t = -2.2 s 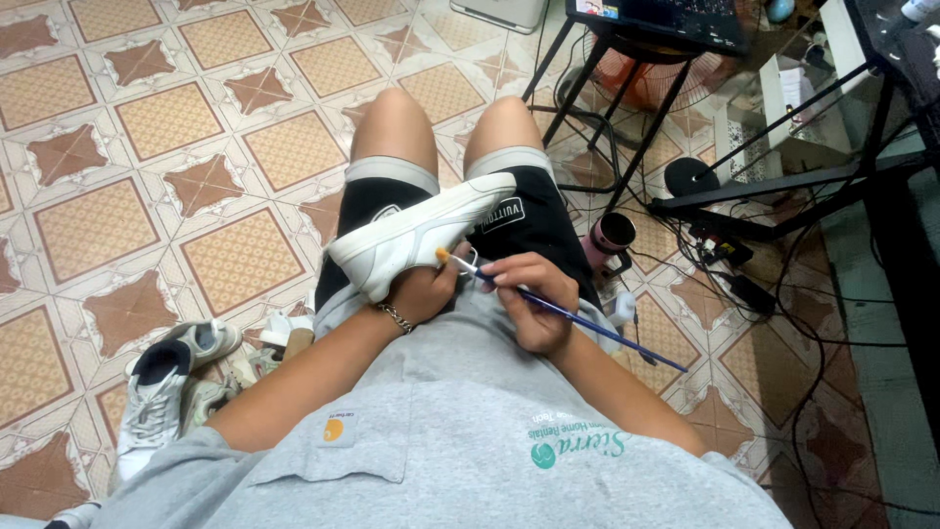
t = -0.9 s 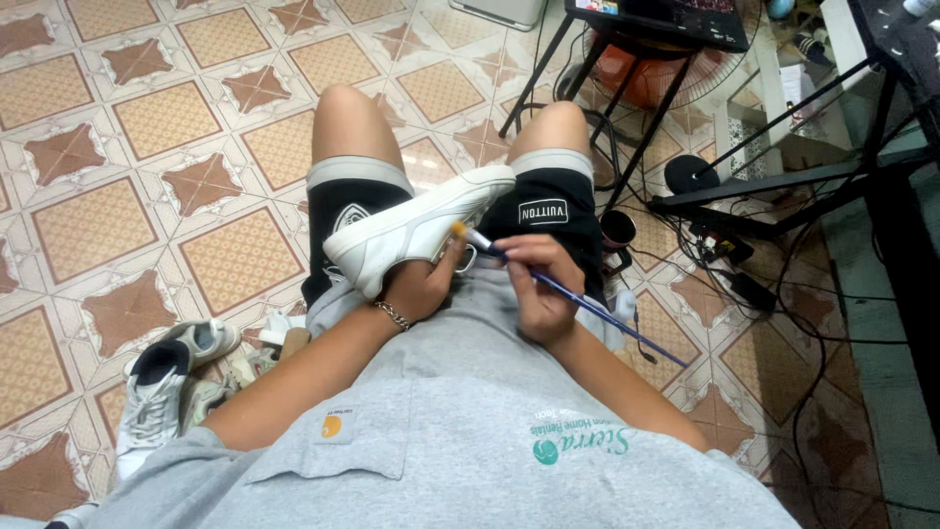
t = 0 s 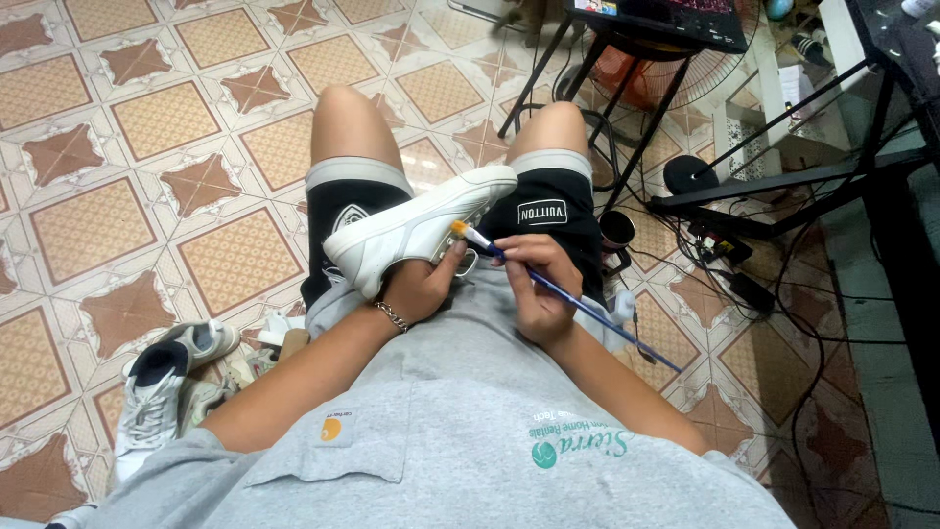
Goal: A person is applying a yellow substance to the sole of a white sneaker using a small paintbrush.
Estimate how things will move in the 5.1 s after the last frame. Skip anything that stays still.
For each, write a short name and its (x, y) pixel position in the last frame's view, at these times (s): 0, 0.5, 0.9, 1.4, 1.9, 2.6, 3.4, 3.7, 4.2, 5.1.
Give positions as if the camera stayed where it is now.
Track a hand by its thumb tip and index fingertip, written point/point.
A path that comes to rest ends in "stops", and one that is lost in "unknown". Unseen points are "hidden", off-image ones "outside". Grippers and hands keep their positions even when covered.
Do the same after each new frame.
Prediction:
left hand: (459, 227)/(469, 222) (456, 240)/(470, 251) (459, 236)/(468, 233) (461, 237)/(472, 240) (459, 244)/(470, 237) (462, 226)/(470, 235) (460, 227)/(465, 233) (462, 235)/(462, 240) (459, 234)/(472, 238) (462, 240)/(467, 235)
right hand: (513, 260)/(506, 256) (496, 279)/(490, 278) (506, 265)/(505, 261) (494, 280)/(493, 275) (499, 272)/(496, 269) (493, 275)/(487, 274) (508, 264)/(499, 262) (509, 264)/(501, 262) (495, 273)/(489, 271) (508, 260)/(500, 258)

